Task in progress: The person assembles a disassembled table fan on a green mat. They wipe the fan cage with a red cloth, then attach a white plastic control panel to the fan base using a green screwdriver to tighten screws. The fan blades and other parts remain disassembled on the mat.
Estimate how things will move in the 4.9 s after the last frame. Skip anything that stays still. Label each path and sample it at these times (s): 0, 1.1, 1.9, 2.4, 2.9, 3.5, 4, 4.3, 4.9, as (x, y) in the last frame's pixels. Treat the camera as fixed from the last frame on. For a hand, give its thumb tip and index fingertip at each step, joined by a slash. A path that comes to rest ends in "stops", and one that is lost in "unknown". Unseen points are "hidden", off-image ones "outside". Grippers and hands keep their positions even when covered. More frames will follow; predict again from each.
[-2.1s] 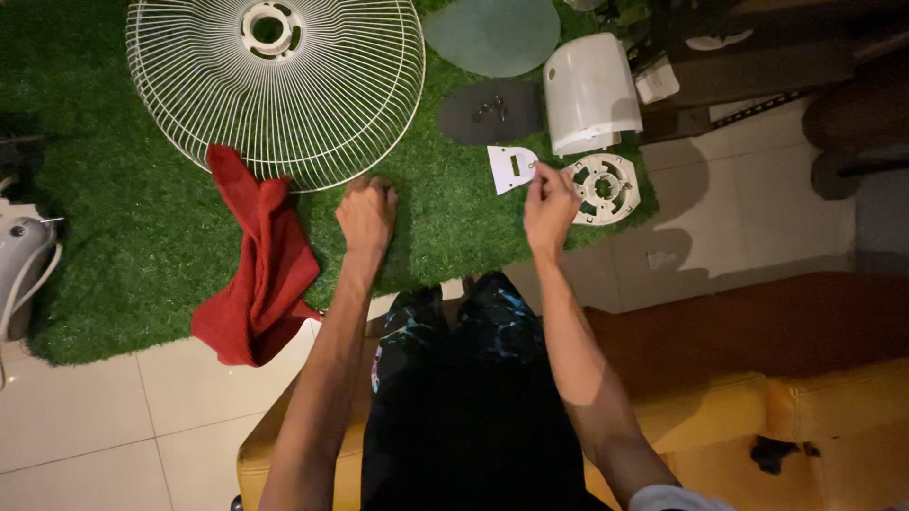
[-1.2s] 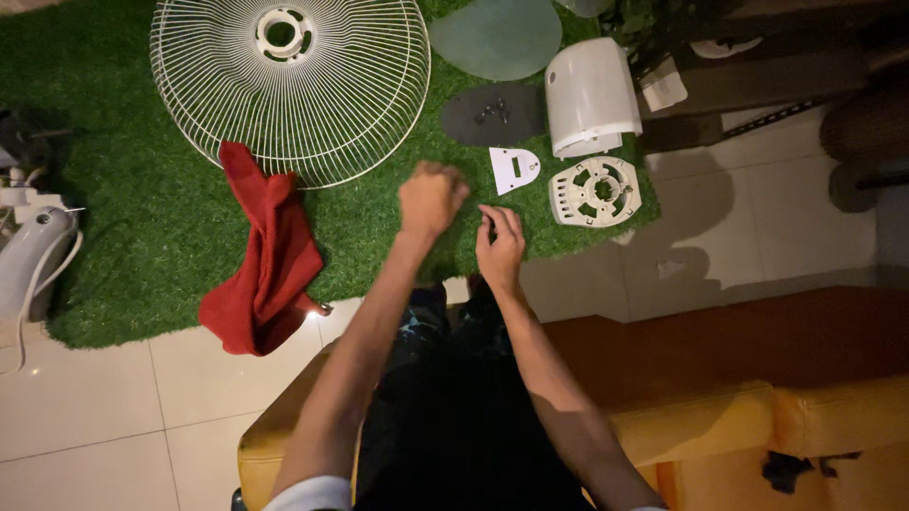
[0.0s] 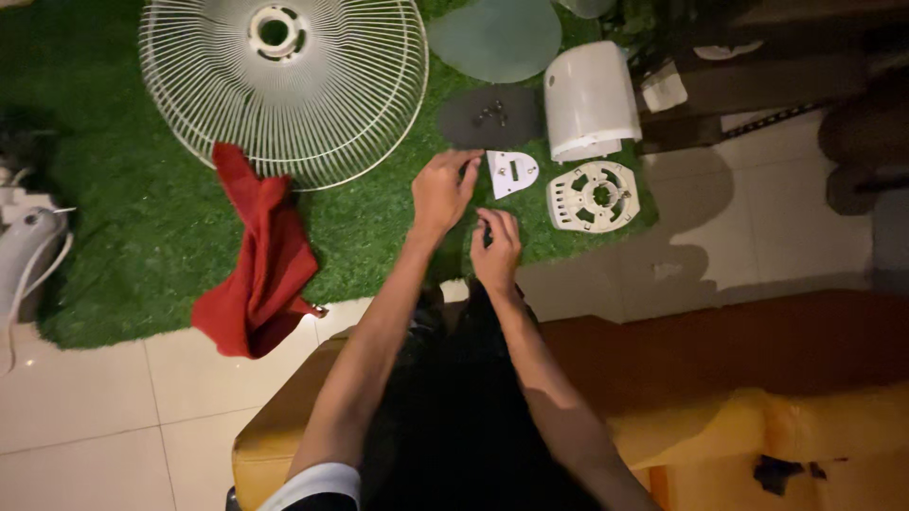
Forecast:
red cloth: (257, 265) (254, 263) (175, 252) (270, 206) (293, 183) (205, 164) outside outside outside
left hand: (475, 162)/(479, 153) (275, 281)/(253, 244) (70, 182)/(60, 172) (256, 209)/(145, 117) (253, 127)/(248, 133) (148, 152)/(177, 156) outside outside outside
right hand: (483, 223)/(482, 210) (435, 226)/(440, 210) (194, 318)/(192, 240) (310, 223)/(312, 205) (294, 236)/(295, 150) (242, 172)/(211, 127) (1, 118)/outside outside outside

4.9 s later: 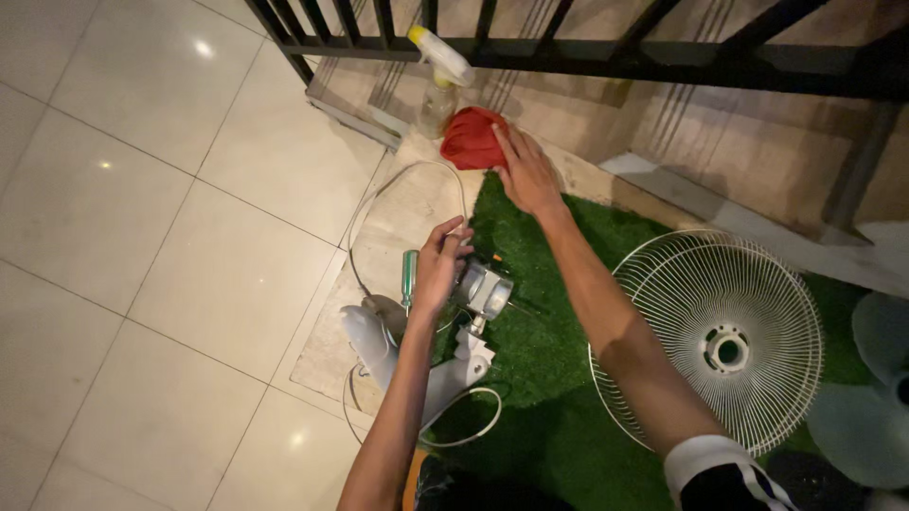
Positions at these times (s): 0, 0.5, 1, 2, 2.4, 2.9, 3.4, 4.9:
red cloth: (473, 138) (499, 125) stops
white fan base with neck and cord: (398, 366) (398, 366) (398, 366) (398, 366) (398, 366) (398, 366) (398, 366) (427, 326)
left hand: (454, 235)/(459, 221) (462, 238)/(467, 222) (557, 328)/(548, 298) outside outside outside/(681, 493) (482, 389)/(467, 358) (380, 270)/(357, 253)
right hand: (497, 170)/(497, 124) (530, 201)/(556, 148) (632, 375)/(671, 342) outside outside outside/(768, 499) (570, 404)/(591, 366) (490, 319)/(494, 307)

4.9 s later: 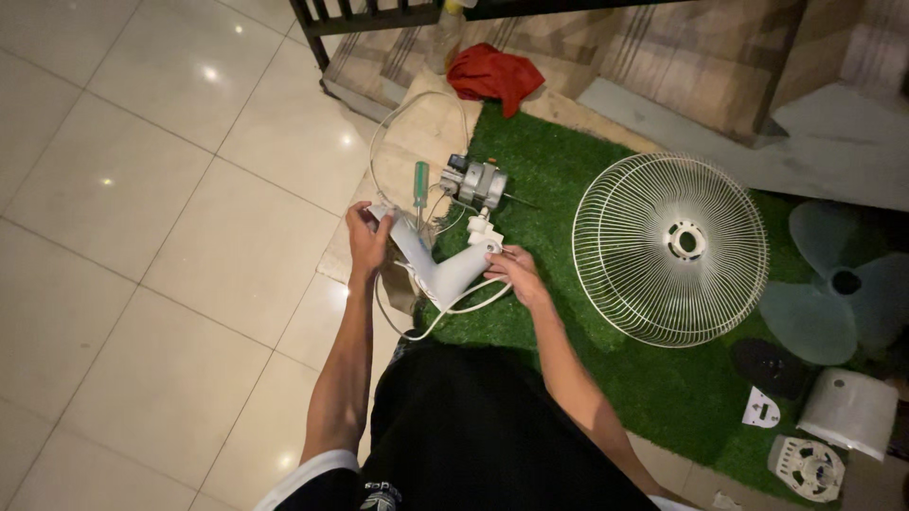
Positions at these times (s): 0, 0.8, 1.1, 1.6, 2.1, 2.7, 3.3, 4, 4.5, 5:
small white slotted plastic panel: (760, 409) (760, 409) (760, 409) (760, 409) (760, 409) (760, 409) (760, 409) (748, 418) (736, 411) (661, 374)
white fan base with neck and cord: (433, 267) (475, 258) (475, 262) (492, 288) stops
left hand: (390, 215)/(368, 203) (427, 236)/(419, 228) (437, 250)/(423, 231) (507, 250)/(502, 226) (662, 342)/(663, 319) (722, 407)/(729, 383) (706, 412)/(710, 389) (674, 403)/(678, 379) (645, 396)/(645, 371) (584, 349)/(596, 337)
right hand: (489, 256)/(491, 249) (549, 200)/(540, 208) (559, 228)/(551, 228) (590, 297)/(584, 287) (689, 393)/(685, 382) (730, 414)/(763, 419) (720, 412)/(771, 416) (717, 415)/(761, 420) (702, 410)/(747, 408) (630, 379)/(673, 363)

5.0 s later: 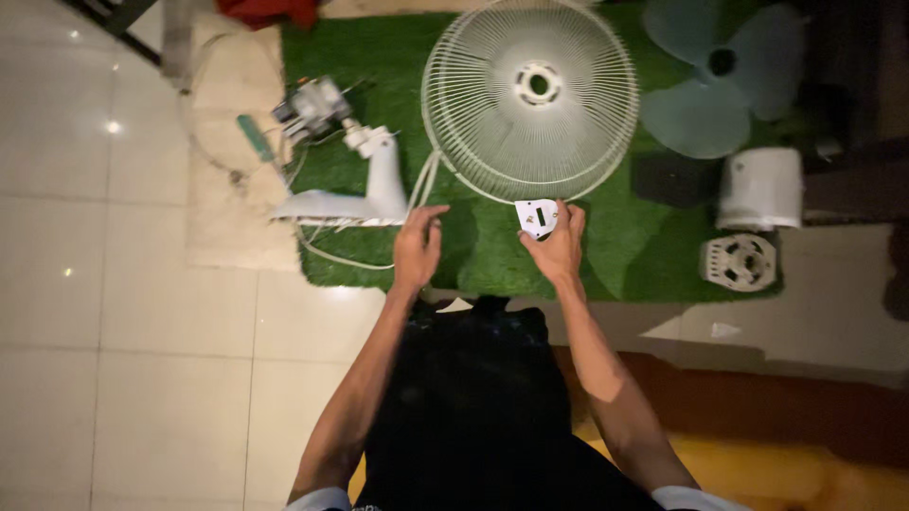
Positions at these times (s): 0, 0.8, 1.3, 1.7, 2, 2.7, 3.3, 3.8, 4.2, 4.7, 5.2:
small white slotted plastic panel: (537, 217) (453, 216) (455, 217) (456, 214) (456, 213) (435, 189) stops
white fan base with neck and cord: (355, 202) (365, 185) (352, 142) (290, 78) (230, 66) (295, 93) (304, 91) (321, 82) (293, 83) (280, 88) (281, 88)
left hand: (436, 224)/(443, 207) (326, 200)/(335, 171) (310, 137)/(315, 123) (240, 88)/(263, 101) (204, 97)/(217, 90) (264, 123)/(273, 116) (265, 121)/(283, 113) (282, 121)/(298, 113) (249, 122)/(271, 113) (231, 126)/(276, 117) (230, 178)/(220, 163)
right hand: (523, 235)/(559, 202) (442, 236)/(469, 198) (445, 236)/(470, 197) (449, 236)/(469, 193) (452, 233)/(469, 190) (427, 204)/(448, 163) (315, 55)/(323, 60) (277, 131)/(273, 125) (300, 111)/(289, 87) (317, 130)/(311, 110) (319, 129)/(309, 113)

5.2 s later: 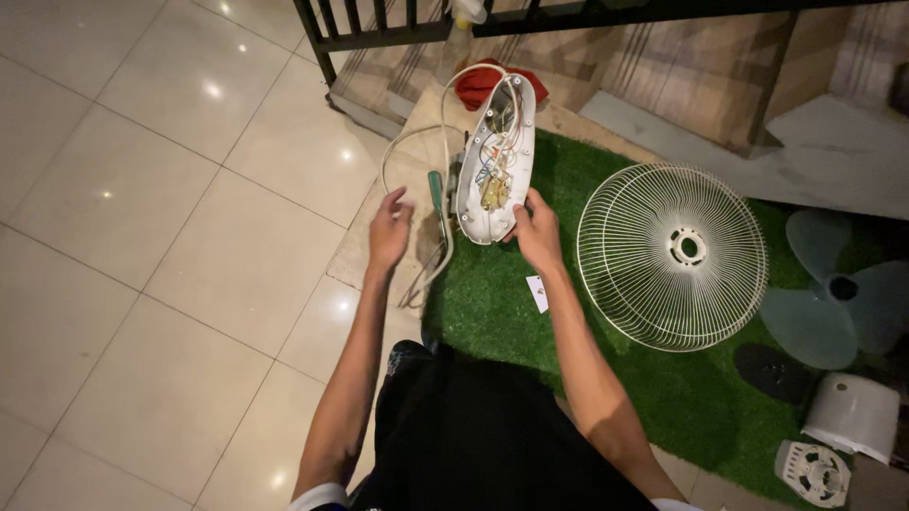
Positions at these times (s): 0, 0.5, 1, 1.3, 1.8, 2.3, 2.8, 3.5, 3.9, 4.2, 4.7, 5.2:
small white slotted plastic panel: (538, 292) (538, 292) (538, 292) (538, 292) (538, 292) (543, 282) (546, 280) (546, 281) (559, 284) (569, 287) (583, 214) (527, 117)
left hand: (409, 204)/(402, 186) (467, 188)/(465, 163) (463, 178)/(468, 164) (467, 179)/(474, 165) (453, 178)/(458, 165) (454, 183)/(462, 171) (456, 181)/(463, 169) (455, 181)/(460, 169) (455, 179)/(463, 167) (451, 181)/(454, 151) (459, 188)/(470, 146) (457, 174)/(476, 118)
right hand: (516, 205)/(511, 188) (523, 204)/(519, 187) (570, 283)/(580, 269) (563, 292)/(571, 276) (566, 282)/(565, 279) (545, 284)/(547, 271) (541, 289)/(539, 284) (536, 297)/(550, 273) (559, 301)/(563, 281) (578, 289)/(581, 286) (593, 225)/(606, 202) (542, 132)/(540, 122)

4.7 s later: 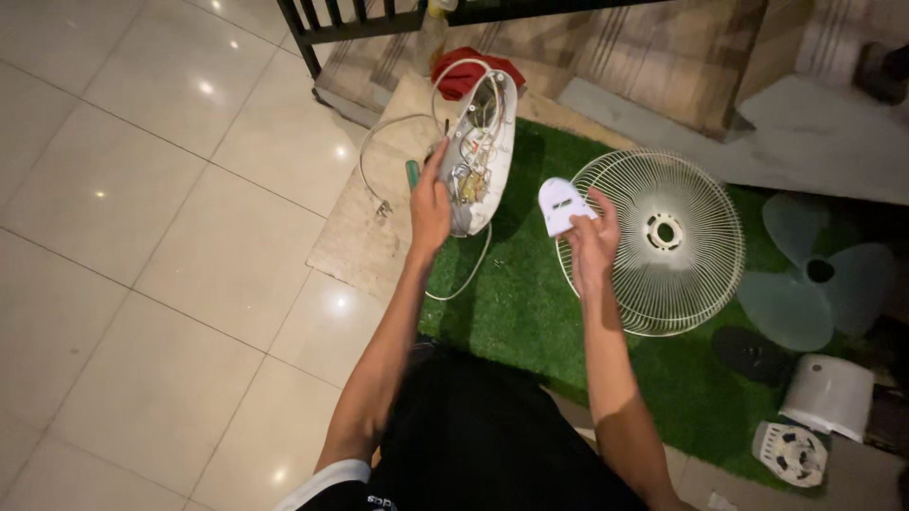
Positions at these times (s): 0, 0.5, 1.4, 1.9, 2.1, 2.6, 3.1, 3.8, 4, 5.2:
small white slotted plastic panel: (564, 206) (501, 106) (466, 95) (457, 99) (456, 97) (450, 96) (447, 92) stops
white fan base with neck and cord: (477, 153) (463, 149) (434, 140) stops
left hand: (436, 184)/(445, 141) (433, 170)/(449, 113) (428, 94)/(432, 55) (417, 88)/(433, 56) (416, 85)/(432, 60) (438, 117)/(433, 57) (437, 122)/(432, 59) (434, 108)/(430, 60) (435, 112)/(432, 63) (443, 106)/(445, 63)
right hand: (574, 217)/(586, 193) (518, 124)/(515, 114) (488, 110)/(483, 111) (475, 116)/(474, 114) (476, 114)/(473, 112) (473, 113)/(477, 109) (467, 108)/(474, 98) (450, 117)/(456, 70) (450, 121)/(454, 65) (455, 115)/(458, 63)

